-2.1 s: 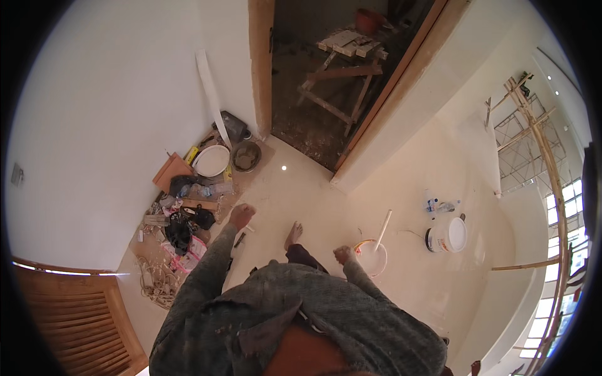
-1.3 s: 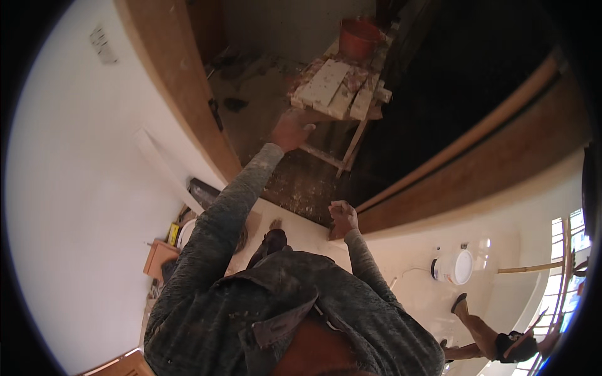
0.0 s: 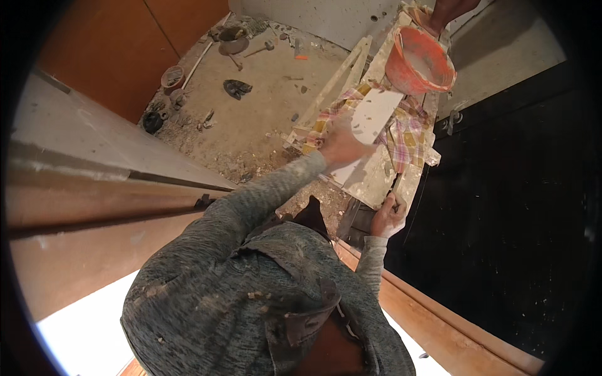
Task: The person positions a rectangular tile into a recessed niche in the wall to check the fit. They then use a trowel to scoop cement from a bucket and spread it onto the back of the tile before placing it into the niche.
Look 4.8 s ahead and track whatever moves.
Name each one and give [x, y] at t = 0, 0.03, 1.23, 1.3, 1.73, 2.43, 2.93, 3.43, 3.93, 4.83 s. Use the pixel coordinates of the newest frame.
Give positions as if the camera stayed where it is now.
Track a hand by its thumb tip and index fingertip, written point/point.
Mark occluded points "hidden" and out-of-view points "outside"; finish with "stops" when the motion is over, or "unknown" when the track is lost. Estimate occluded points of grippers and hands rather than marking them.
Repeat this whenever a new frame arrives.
speckled white rectangular tile: [365, 130] [363, 127] [305, 25] [298, 24] [253, 29] [213, 45] [196, 45] [232, 14] outside outside
left hand: [372, 150]/[351, 113] [369, 146]/[350, 109] [310, 28]/[304, 20] [304, 26]/[297, 18] [259, 29]/[252, 26] [217, 41]/[213, 40] [199, 44]/[194, 42] [238, 26]/[224, 16] outside outside
right hand: [392, 196]/[391, 196] [392, 196]/[392, 197] [382, 202]/[384, 203] [384, 199]/[387, 199] [356, 134]/[359, 134] [303, 83]/[306, 83] [253, 50]/[257, 50] [235, 12]/[239, 14] outside outside

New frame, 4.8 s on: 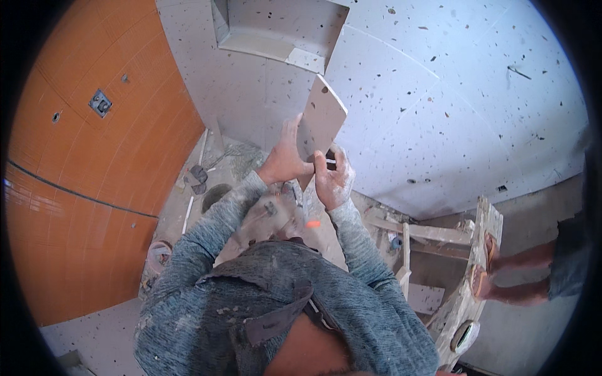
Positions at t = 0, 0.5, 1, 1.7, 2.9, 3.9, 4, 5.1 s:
speckled white rectangular tile: [319, 125] [334, 56] [334, 41] [336, 41] [343, 39] stops
short thin white stick: [331, 162] [343, 83] [337, 61] [332, 56] [340, 52] [342, 51] [343, 52] [344, 47]
left hand: [318, 166]/[297, 118] [337, 88]/[322, 46] [330, 69]/[328, 33] [328, 64]/[333, 39] [331, 55]/[337, 31] [332, 56]/[341, 32] [333, 56]/[341, 32] [334, 47]/[340, 34]
right hand: [319, 156]/[325, 147] [333, 80]/[338, 69] [328, 59]/[335, 50] [324, 52]/[333, 47] [332, 46]/[339, 43] [337, 44]/[342, 45] [337, 45]/[342, 47] [338, 40]/[342, 42]

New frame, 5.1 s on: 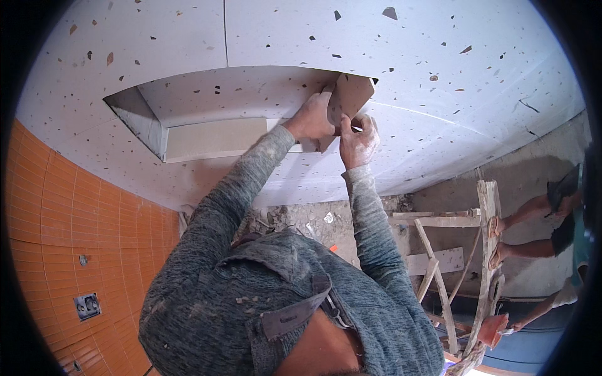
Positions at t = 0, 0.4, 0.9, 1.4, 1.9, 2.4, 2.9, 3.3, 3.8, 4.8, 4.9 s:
left hand: [335, 123]/[332, 95] [343, 126]/[332, 98] [343, 121]/[333, 100] [343, 121]/[334, 99] [342, 122]/[331, 93] [346, 124]/[332, 91] [348, 125]/[334, 85] [349, 125]/[332, 86] [348, 122]/[333, 79] [332, 124]/[326, 94] [336, 124]/[327, 90]
right hand: [345, 118]/[350, 118] [344, 114]/[353, 119] [347, 109]/[355, 117] [348, 107]/[357, 115] [350, 106]/[356, 114] [355, 98]/[363, 108] stops

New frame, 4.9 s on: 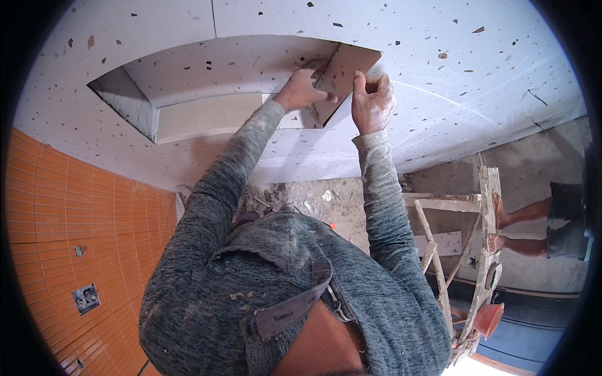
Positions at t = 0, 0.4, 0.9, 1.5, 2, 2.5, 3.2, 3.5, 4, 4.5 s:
left hand: [336, 100]/[327, 65] [344, 106]/[325, 61] [351, 106]/[326, 55] [347, 102]/[329, 62] [336, 97]/[330, 72] [345, 105]/[334, 61] [325, 129]/[309, 86] [334, 131]/[318, 86] [329, 128]/[321, 84] [327, 129]/[319, 82]

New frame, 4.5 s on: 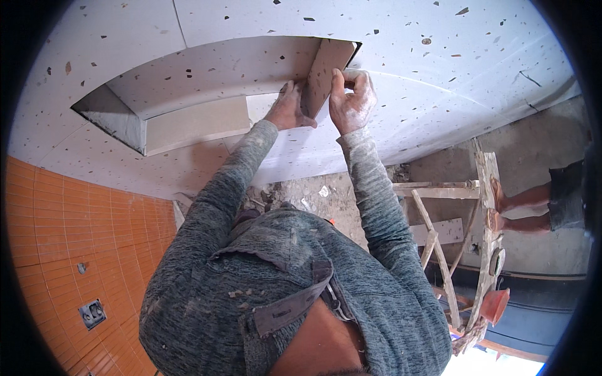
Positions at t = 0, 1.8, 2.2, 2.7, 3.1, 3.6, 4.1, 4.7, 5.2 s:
left hand: [315, 126]/[303, 80] [339, 56]/[339, 33] [341, 59]/[347, 48] [352, 58]/[344, 46] [358, 57]/[351, 44] [354, 52]/[353, 51] [355, 54]/[356, 50] [353, 51]/[354, 46] [351, 54]/[349, 42]
right hand: [335, 74]/[343, 78] [343, 75]/[348, 74] [344, 76]/[348, 74] [344, 77]/[349, 73] [348, 78]/[353, 75] [345, 77]/[353, 73] stops

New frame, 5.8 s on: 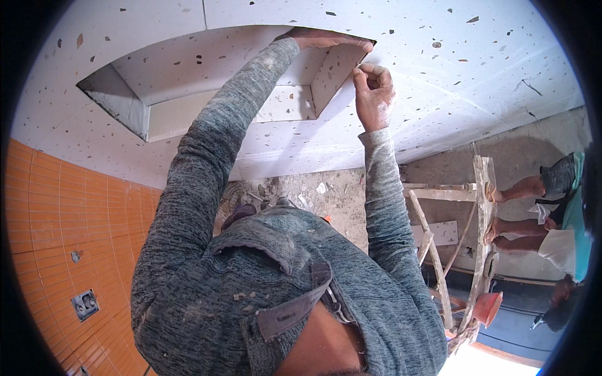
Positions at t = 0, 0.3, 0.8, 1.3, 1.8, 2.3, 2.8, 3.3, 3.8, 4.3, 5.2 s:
left hand: [361, 47]/[357, 36] [360, 45]/[356, 33] [360, 45]/[355, 33] [362, 47]/[357, 36] [368, 47]/[362, 37] [361, 43]/[353, 33] [356, 37]/[345, 27] [352, 36]/[340, 26] [353, 38]/[342, 28] [352, 39]/[340, 30] [358, 56]/[345, 46]

